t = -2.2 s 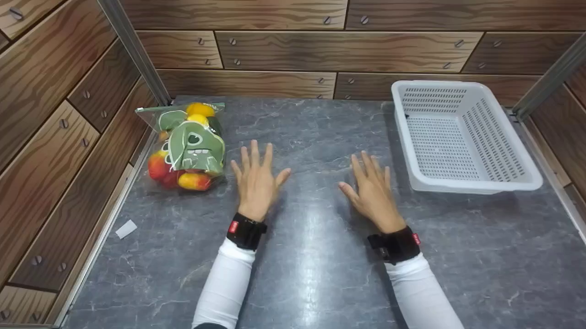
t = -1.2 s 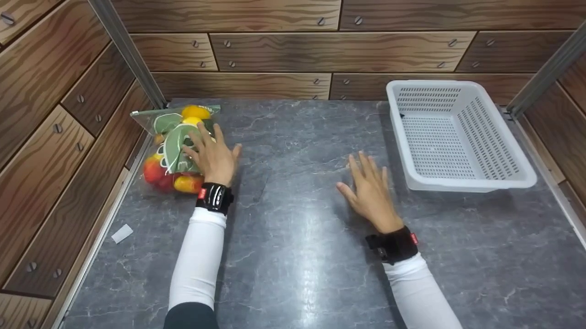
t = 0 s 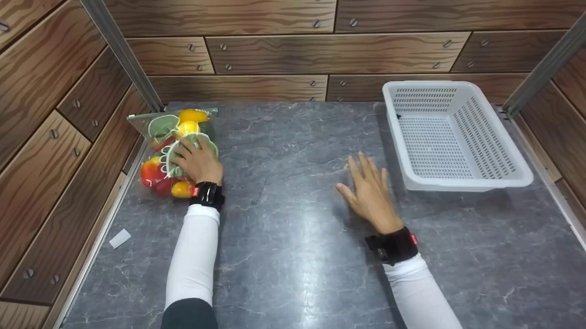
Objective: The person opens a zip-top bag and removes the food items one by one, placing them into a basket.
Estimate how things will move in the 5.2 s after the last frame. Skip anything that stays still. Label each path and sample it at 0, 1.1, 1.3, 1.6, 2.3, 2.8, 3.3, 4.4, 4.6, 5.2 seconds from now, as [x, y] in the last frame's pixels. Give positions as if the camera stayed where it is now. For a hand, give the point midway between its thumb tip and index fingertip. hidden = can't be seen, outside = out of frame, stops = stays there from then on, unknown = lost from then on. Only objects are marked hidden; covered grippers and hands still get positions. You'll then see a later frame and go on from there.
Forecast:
clear zip-top bag with green cartoon print: [178, 154] [195, 149] [202, 150] [220, 152] [263, 162] [283, 176] [277, 175] [282, 171] [285, 169] [287, 167]
orange: [193, 116] [223, 121] [235, 124] [256, 134] [301, 176] [308, 206] [312, 206] [292, 195] [291, 199] [289, 216]
yellow pear: [188, 130] [212, 137] [220, 139] [237, 145] hidden hidden hidden [279, 174] [277, 170] [274, 170]
left hand: [215, 150] [231, 167] [237, 171] [246, 175] [253, 185] [256, 184] [322, 190] [339, 184] [339, 185] [323, 191]
right hand: [351, 175] [350, 176] [350, 176] [350, 176] [351, 173] [342, 182] [341, 186] [354, 174] [368, 165] [364, 178]

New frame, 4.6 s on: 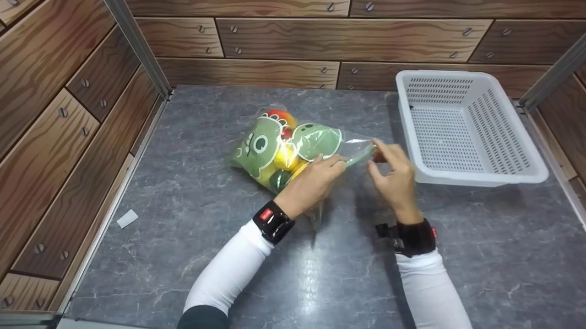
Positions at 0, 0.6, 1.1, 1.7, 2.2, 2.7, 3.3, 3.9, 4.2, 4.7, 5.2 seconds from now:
clear zip-top bag with green cartoon print: [293, 155] [296, 154] [306, 150] [332, 151] [330, 153] [329, 153] [331, 153] [334, 152] [336, 151] [341, 148] [341, 149]
orange: [299, 186] [297, 202] [300, 189] [291, 160] [289, 175] stops
yellow pear: [286, 156] [282, 156] [290, 147] [316, 139] [324, 147] stops
left hand: [347, 174] [331, 180] [323, 176] [317, 164] [358, 178] [366, 182] [342, 184] [318, 185] [306, 183] [297, 181] [288, 181]
right hand: [378, 155] [373, 168] [369, 173] [362, 180] [359, 179] [358, 181] [363, 179] [372, 177] [379, 174] [392, 171] [396, 170]

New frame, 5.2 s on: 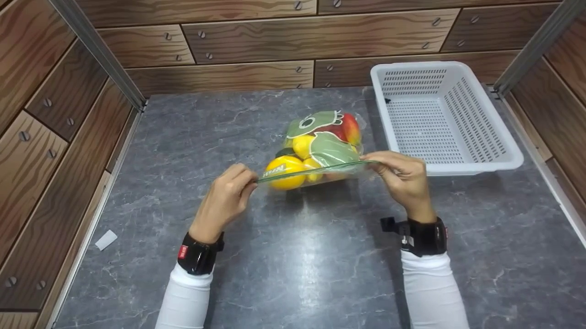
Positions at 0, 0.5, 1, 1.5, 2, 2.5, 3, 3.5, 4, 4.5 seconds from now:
clear zip-top bag with green cartoon print: [317, 152] [320, 156] [323, 160] stops
orange: [286, 173] [286, 173] [286, 173] [286, 173] [286, 173] [314, 194] [312, 195] [311, 195] [314, 194] [321, 192]
left hand: [268, 188] [283, 199] [327, 196] [315, 181] [316, 173] stops
right hand: [374, 168] [369, 169] [373, 168] [378, 167] [366, 184] [325, 195] [319, 197] [318, 197] [321, 195] [331, 194]

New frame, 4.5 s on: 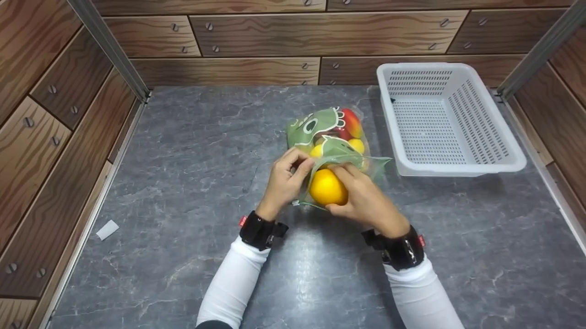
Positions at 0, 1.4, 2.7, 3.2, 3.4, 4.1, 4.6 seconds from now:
orange: [328, 187] [374, 156] [416, 139] [415, 149] [415, 149] [413, 147] [417, 153]
right hand: [334, 191] [379, 162] [420, 150] [420, 159] [418, 159] [418, 156] [423, 147]

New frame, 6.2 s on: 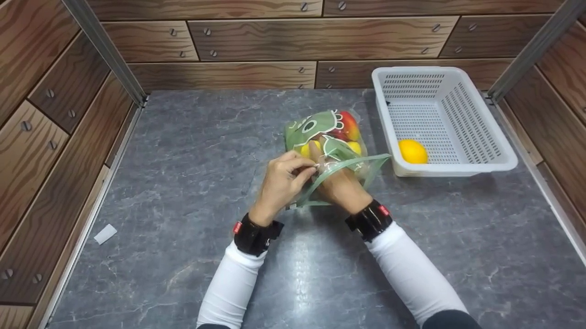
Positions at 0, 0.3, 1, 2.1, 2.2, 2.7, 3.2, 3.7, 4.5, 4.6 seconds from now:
yellow pear: [310, 151] [310, 153] hidden [334, 184] [338, 182] [352, 173] [371, 158] [382, 146] [405, 132] [408, 130]
right hand: [319, 170] [320, 160] [327, 172] [339, 188] [343, 186] [358, 177] [375, 163] [388, 152] [411, 136] [414, 135]

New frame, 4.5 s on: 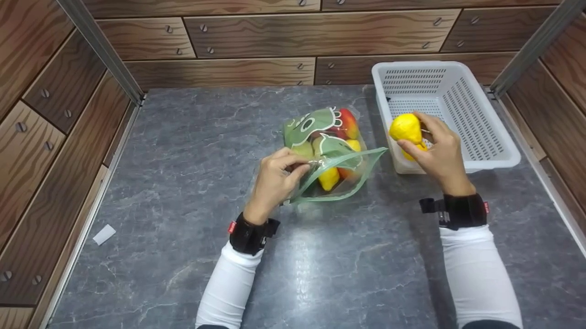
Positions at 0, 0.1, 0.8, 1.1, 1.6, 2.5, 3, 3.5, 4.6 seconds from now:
yellow pear: [406, 129] [409, 127] [431, 129] [438, 135] [438, 144] [433, 155] [436, 155] stops
right hand: [412, 133] [415, 132] [436, 133] [444, 138] [442, 149] [441, 162] [435, 136] [401, 143] [330, 192]

